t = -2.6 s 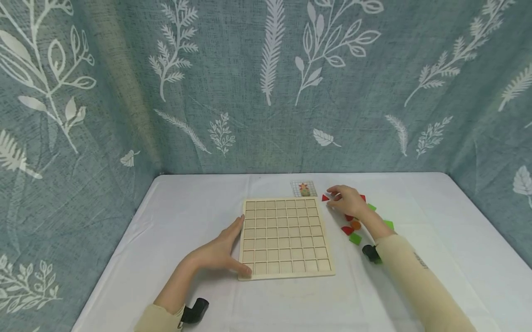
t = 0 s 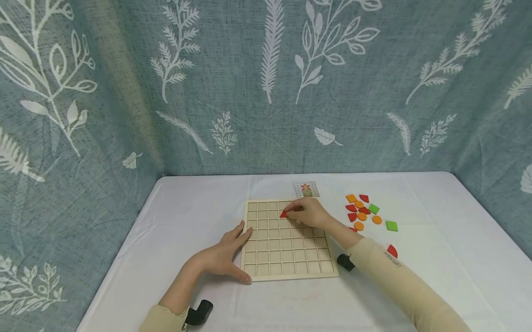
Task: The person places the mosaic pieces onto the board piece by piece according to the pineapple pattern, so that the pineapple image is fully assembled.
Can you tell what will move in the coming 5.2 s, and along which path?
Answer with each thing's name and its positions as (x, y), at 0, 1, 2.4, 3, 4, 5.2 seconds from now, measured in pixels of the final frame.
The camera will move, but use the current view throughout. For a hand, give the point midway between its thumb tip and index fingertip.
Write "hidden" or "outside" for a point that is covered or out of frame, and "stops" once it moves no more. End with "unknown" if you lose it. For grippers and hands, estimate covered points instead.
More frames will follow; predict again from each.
orange square tile: (351, 198) (351, 198) (345, 195) (321, 197) (287, 222) (284, 223)
right hand: (274, 211) (338, 201) (336, 197) (313, 198) (279, 220) (304, 213)

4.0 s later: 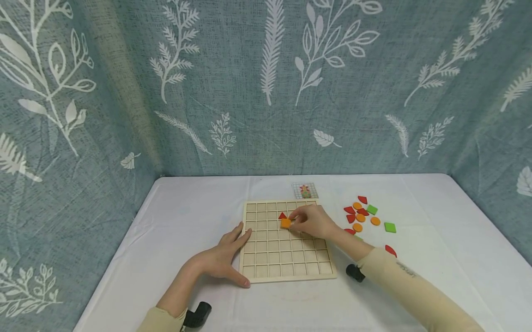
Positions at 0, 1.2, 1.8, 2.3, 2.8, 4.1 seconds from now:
red quarter-circle tile: (349, 209) (349, 209) (349, 209) (344, 209) (340, 209) (315, 210)
right hand: (278, 221) (303, 214) (338, 209) (333, 206) (326, 208) (303, 211)

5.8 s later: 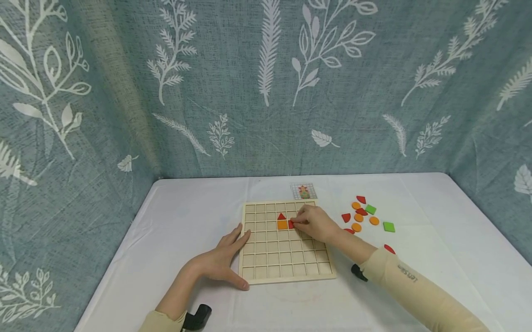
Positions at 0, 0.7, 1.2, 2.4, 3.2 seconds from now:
red quarter-circle tile: (346, 218) (346, 218) hidden (338, 217) (330, 211)
right hand: (281, 221) (295, 217) (324, 214) (331, 218) (320, 211)

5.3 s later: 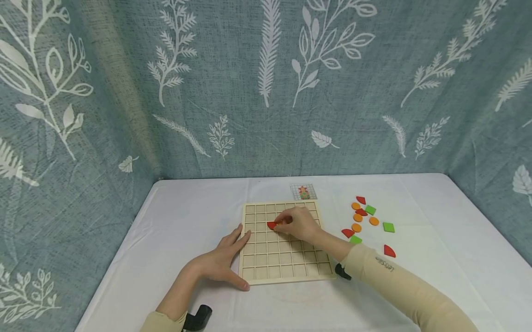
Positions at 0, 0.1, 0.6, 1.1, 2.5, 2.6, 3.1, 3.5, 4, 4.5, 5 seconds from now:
orange circle tile: (356, 228) (356, 228) (356, 228) (356, 228) (352, 224) (350, 223) (324, 225) (308, 228) (289, 234) (284, 235) (283, 235)
right hand: (264, 224) (264, 224) (265, 222) (290, 216) (338, 223) (336, 223) (313, 225) (297, 228) (279, 233) (275, 232) (280, 230)

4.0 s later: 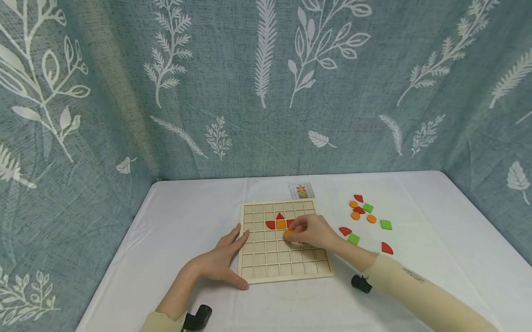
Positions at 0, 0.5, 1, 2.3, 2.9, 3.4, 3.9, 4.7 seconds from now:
red quarter-circle tile: (345, 231) (345, 231) (345, 231) (343, 229) (340, 228) (329, 229) (328, 228) (324, 219)
right hand: (277, 233) (273, 232) (278, 230) (329, 229) (327, 230) (324, 229) (314, 228) (310, 221)

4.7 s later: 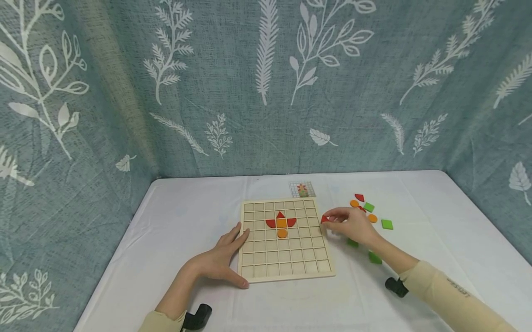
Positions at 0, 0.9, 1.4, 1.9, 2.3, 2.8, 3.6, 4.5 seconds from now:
red quarter-circle tile: (324, 219) (299, 226) (293, 231) stops
right hand: (311, 220) (286, 226) (281, 230) (283, 229) (299, 219) (339, 208) (347, 208) (343, 215)

